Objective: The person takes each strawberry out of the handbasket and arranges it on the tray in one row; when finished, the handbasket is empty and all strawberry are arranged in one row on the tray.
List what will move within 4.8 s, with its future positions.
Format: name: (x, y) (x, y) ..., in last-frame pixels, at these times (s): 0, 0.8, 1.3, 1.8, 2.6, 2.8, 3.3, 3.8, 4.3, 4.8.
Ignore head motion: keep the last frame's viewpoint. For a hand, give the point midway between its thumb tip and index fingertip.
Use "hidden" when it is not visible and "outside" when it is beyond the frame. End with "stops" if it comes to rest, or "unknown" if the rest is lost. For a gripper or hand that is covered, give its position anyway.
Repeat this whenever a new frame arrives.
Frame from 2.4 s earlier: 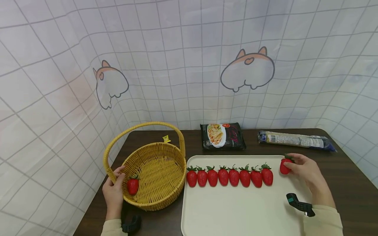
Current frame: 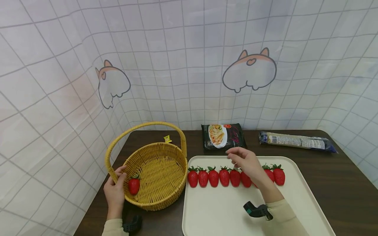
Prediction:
red strawberry: (134, 186) (134, 186) (134, 186) (133, 188) (136, 193) (137, 195) (140, 196) (140, 196) (144, 193) (152, 182)
right hand: (226, 152) (159, 169) (147, 172) (138, 175) (136, 187) (137, 191) (139, 194) (140, 193) (142, 195) (147, 178)

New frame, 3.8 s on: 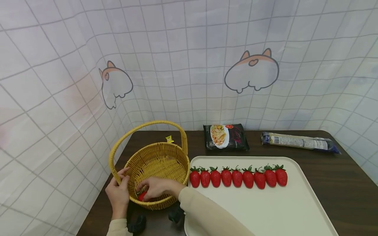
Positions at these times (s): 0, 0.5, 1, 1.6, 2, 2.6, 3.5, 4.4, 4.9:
red strawberry: (143, 195) (146, 193) (154, 182) (176, 165) (198, 163) (226, 165) (274, 168) (300, 173) (297, 177)
right hand: (143, 193) (145, 195) (149, 178) (173, 159) (194, 158) (223, 161) (271, 161) (296, 166) (293, 168)

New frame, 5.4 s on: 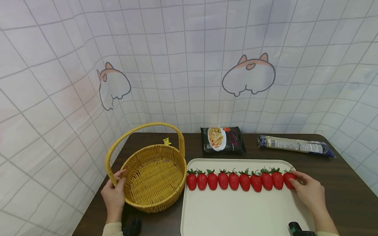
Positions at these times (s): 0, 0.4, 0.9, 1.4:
right hand: (287, 172) (287, 173) (292, 171) (292, 162)

